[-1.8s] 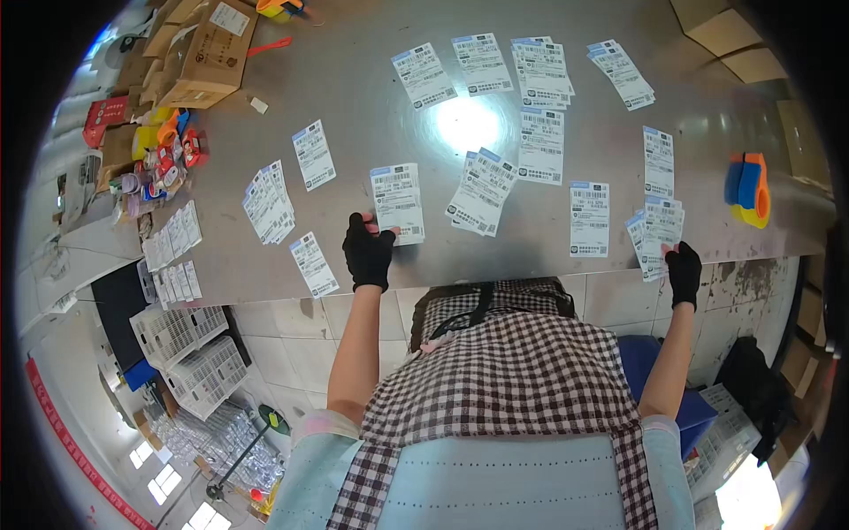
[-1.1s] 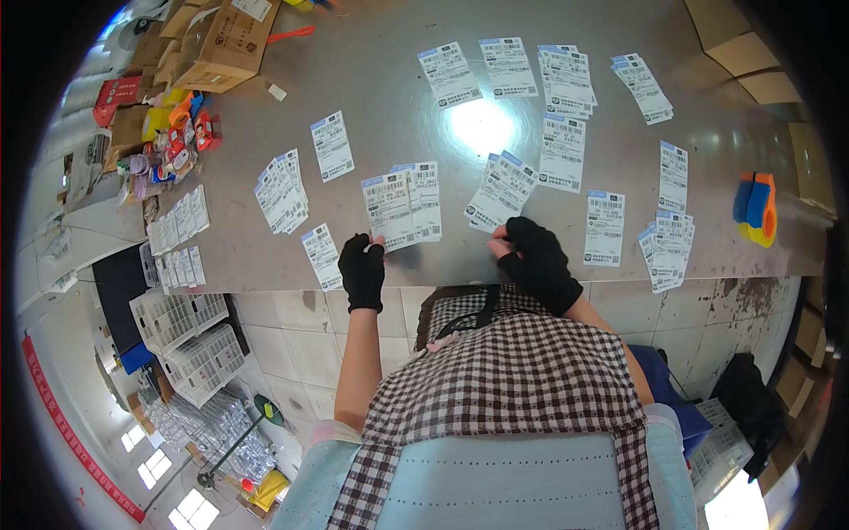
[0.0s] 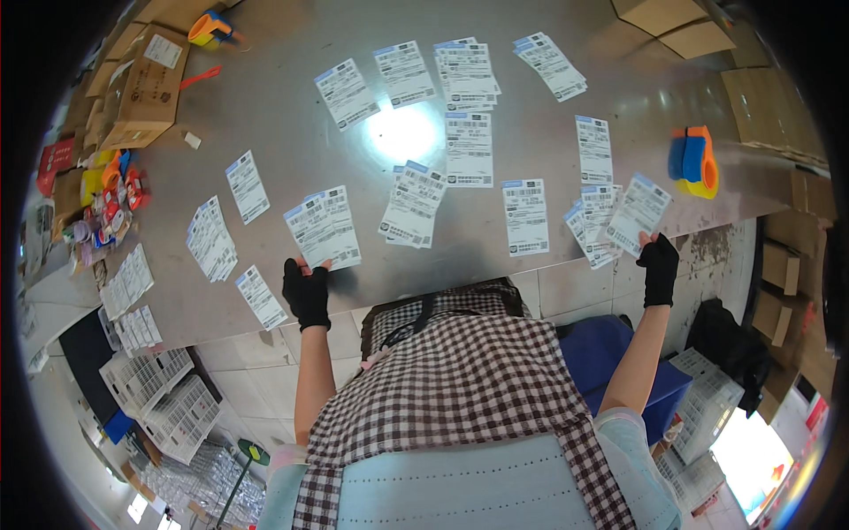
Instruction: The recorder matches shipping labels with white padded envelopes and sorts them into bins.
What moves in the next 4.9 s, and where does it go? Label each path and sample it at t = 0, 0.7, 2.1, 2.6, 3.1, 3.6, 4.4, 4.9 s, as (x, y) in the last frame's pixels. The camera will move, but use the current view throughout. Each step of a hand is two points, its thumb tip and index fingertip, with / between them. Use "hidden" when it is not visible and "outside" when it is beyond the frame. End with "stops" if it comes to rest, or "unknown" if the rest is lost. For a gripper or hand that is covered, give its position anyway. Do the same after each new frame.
white shipping label: (638, 213) (605, 222) hidden hidden hidden hidden hidden hidden
white shipping label: (313, 233) (362, 231) (607, 226) (602, 220) stops
white shipping label: hidden (326, 213) (329, 225) (335, 226) (333, 229) (344, 233) (373, 208) (371, 218)
white shipping label: hidden hidden hidden hidden hidden (317, 236) (319, 242) (312, 265)
left hand: (327, 261)/(305, 265) (361, 266)/(356, 272) (330, 260)/(314, 263) (328, 257)/(330, 263) (332, 268)/(337, 273) (333, 272)/(341, 259) (321, 277)/(327, 265) (315, 290)/(319, 293)
right hand: (643, 231)/(643, 244) (530, 225)/(534, 223) (618, 240)/(621, 251) (578, 213)/(592, 221) (366, 246)/(373, 235) (364, 246)/(367, 251) (391, 227)/(405, 230) (391, 236)/(404, 238)

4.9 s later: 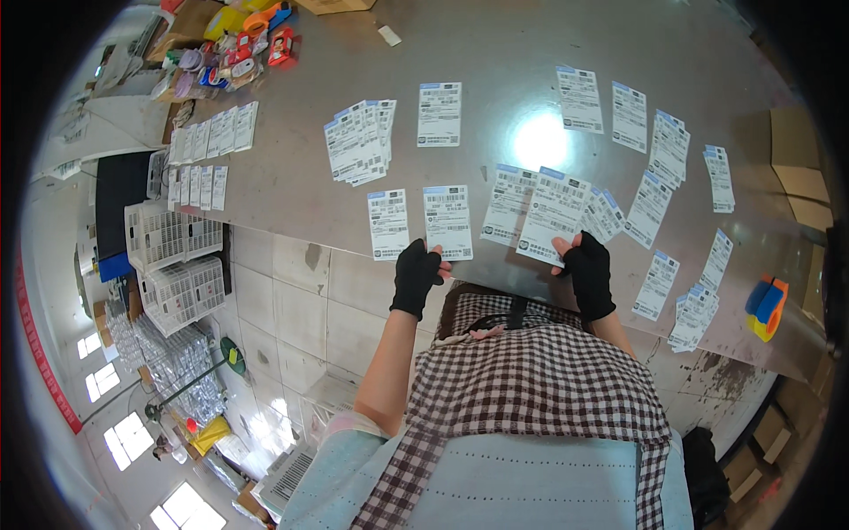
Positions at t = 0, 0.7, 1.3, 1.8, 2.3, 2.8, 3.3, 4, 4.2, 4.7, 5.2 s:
white shipping label: (553, 216) (523, 215) (519, 215) (540, 188) (496, 122) (489, 119) stops
white shipping label: (448, 221) (445, 226) (462, 203) (472, 200) (464, 210) (461, 211) (462, 208) (456, 205) stops
white shipping label: (505, 205) (505, 205) (505, 205) (505, 205) (505, 205) (505, 205) (509, 208) (514, 255) (502, 274) (451, 259) (435, 250)
left hand: (440, 246)/(440, 250) (439, 249)/(426, 255) (458, 241)/(449, 248) (487, 224)/(478, 185) (464, 235)/(476, 197) (447, 226)/(463, 209) (472, 247)/(476, 200) (501, 269)/(500, 247) (485, 284)/(486, 268) (445, 278)/(444, 261) (440, 279)/(429, 257)
right hand: (558, 240)/(564, 249) (539, 240)/(540, 246) (533, 242)/(534, 246) (553, 214)/(555, 225) (511, 138)/(521, 151) (511, 144)/(527, 144) (531, 201)/(534, 175) (535, 221)/(551, 221) (539, 201)/(548, 181) (532, 205)/(532, 178) (537, 188)/(541, 178)

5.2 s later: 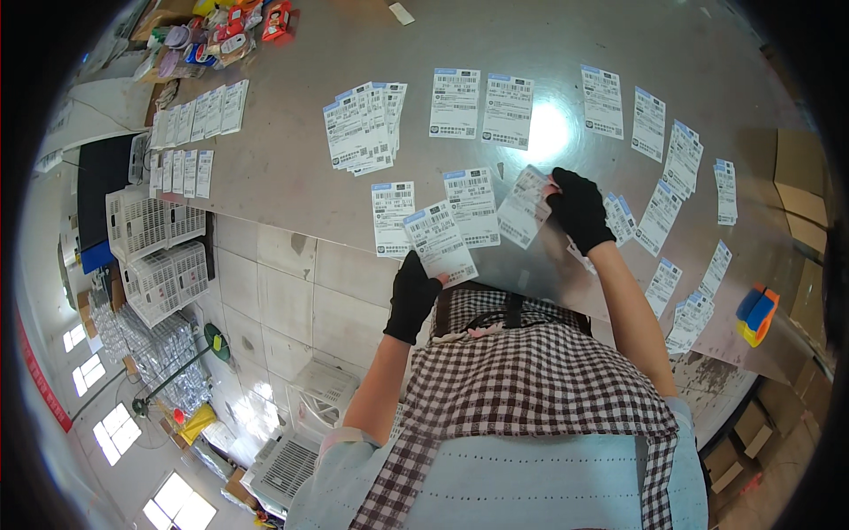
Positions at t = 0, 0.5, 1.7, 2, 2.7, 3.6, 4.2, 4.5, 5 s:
white shipping label: (472, 207) (472, 207) (472, 207) (474, 211) (458, 230) (455, 232) (476, 221) (471, 216) (461, 209)
white shipping label: (439, 245) (456, 233) (473, 211) (473, 211) (460, 230) (458, 225) (486, 217) (498, 221) (487, 219)
white shipping label: (527, 207) (572, 184) (557, 205) (551, 204) (571, 203) (448, 106) (457, 103) stops
left hand: (444, 275)/(433, 251) (451, 257)/(452, 243) (473, 239)/(452, 232) (470, 205)/(471, 165) (433, 227)/(421, 220) (454, 226)/(439, 212) (468, 235)/(471, 224) (469, 242)/(472, 236) (454, 231)/(450, 230)
right hand: (550, 188)/(554, 176) (610, 180)/(617, 189) (597, 190)/(603, 192) (591, 188)/(597, 191) (609, 189)/(614, 191) (455, 127)/(452, 105) (503, 212)/(500, 212) (507, 219)/(502, 215) (564, 260)/(578, 239)

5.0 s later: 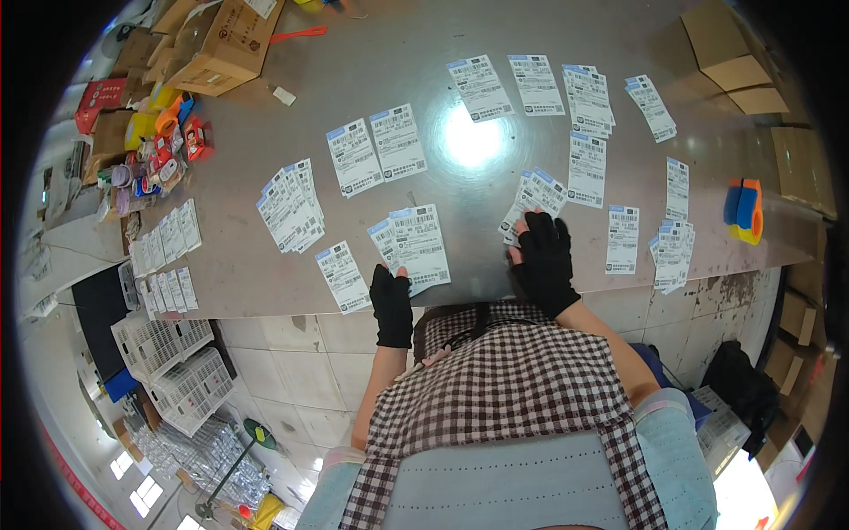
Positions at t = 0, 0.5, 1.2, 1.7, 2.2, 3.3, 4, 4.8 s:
white shipping label: (391, 248) (384, 249) (393, 245) (383, 245) (405, 241) (418, 244) (392, 248) (425, 243)
white shipping label: (419, 246) (415, 249) (433, 254) (424, 251) (429, 245) (428, 252) (403, 253) (437, 248)
white shipping label: (533, 207) (537, 200) (501, 190) (487, 168) (460, 252) (446, 258) (421, 258) (447, 250)
white shipping label: hidden (517, 230) (517, 230) (517, 230) (517, 230) (527, 219) (524, 226) (471, 259)
left hand: (403, 267)/(401, 267) (399, 268)/(396, 262) (412, 274)/(404, 263) (406, 273)/(398, 265) (428, 272)/(416, 255) (437, 278)/(429, 262) (413, 278)/(407, 270) (444, 277)/(431, 255)
right hand: (512, 253)/(516, 227) (530, 224)/(534, 195) (537, 178)/(538, 168) (517, 146)/(525, 152) (475, 220)/(482, 210) (522, 192)/(515, 167) (542, 201)/(538, 184) (474, 231)/(471, 212)

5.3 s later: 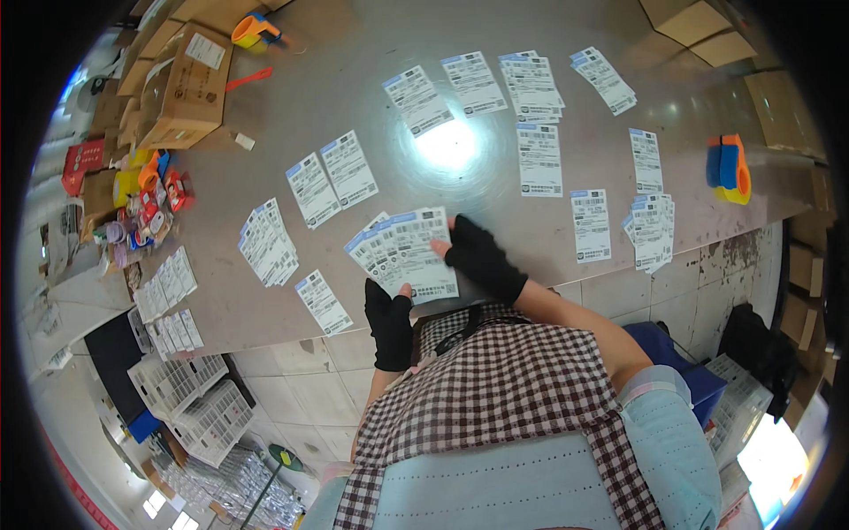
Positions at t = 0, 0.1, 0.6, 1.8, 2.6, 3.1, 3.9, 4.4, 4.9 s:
white shipping label: (539, 160) (539, 160) (539, 160) (539, 160) (540, 159) (488, 179) stops
white shipping label: (590, 225) (590, 225) (590, 225) (590, 225) (590, 225) (590, 225) (590, 225) (560, 237) (547, 241)
white shipping label: (374, 254) (406, 258) (428, 267) (389, 264) stops
white shipping label: (391, 254) (416, 258) (434, 268) (390, 264) stops
white shipping label: (405, 254) (424, 258) (438, 268) (391, 264) stops
white shipping label: (424, 254) (432, 258) (440, 269) (391, 264) stops
left hand: (410, 286)/(391, 263) (424, 287)/(407, 260) (440, 289)/(438, 275) (389, 278)/(384, 270) stops
right hand: (437, 241)/(441, 223) (434, 255)/(435, 237) (443, 275)/(440, 250) (567, 269)/(584, 243) (520, 201)/(541, 165) (482, 227)/(498, 183) (568, 277)/(582, 248) (550, 284)/(557, 253) (542, 287)/(549, 260)

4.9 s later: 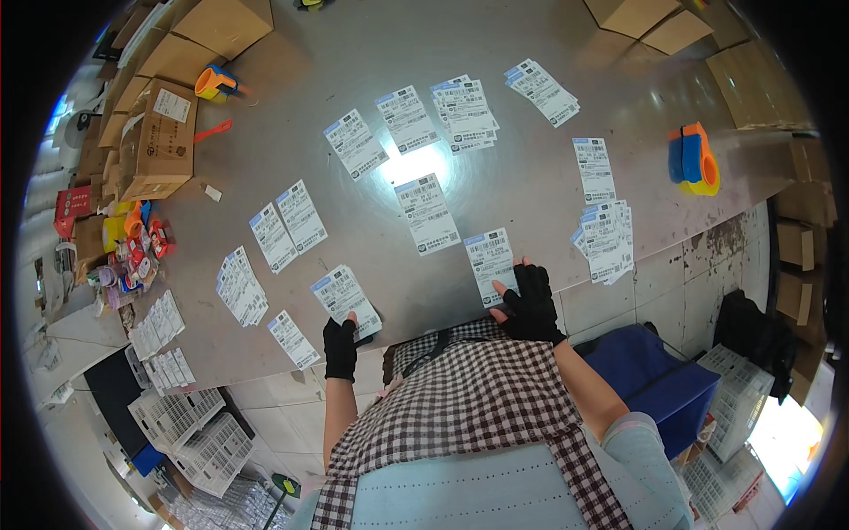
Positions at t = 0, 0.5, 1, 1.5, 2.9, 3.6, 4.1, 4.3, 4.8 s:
white shipping label: (427, 213) (427, 213) (435, 222) (634, 281) (797, 259) (811, 230) (811, 178) hidden hidden
white shipping label: (345, 302) (346, 302) (332, 299) (421, 325) hidden hidden hidden hidden hidden
white shipping label: (346, 302) (347, 302) (334, 299) (421, 325) hidden hidden hidden hidden hidden
white shipping label: (348, 302) (347, 302) (334, 299) (421, 325) hidden hidden hidden hidden hidden
white shipping label: (348, 302) (347, 302) (334, 299) (421, 325) hidden hidden hidden hidden hidden
left hand: (352, 313)/(352, 307) (354, 314)/(343, 310) (363, 301)/(336, 285) (609, 292)/(606, 292) (792, 248)/(790, 250) (807, 222)/(807, 223) (810, 181)/(809, 181) unknown
right hand: (497, 310)/(500, 283) (470, 239)/(460, 217) (446, 199)/(437, 180) (664, 262)/(661, 261) (803, 264)/(800, 265) (815, 233)/(812, 233) unknown

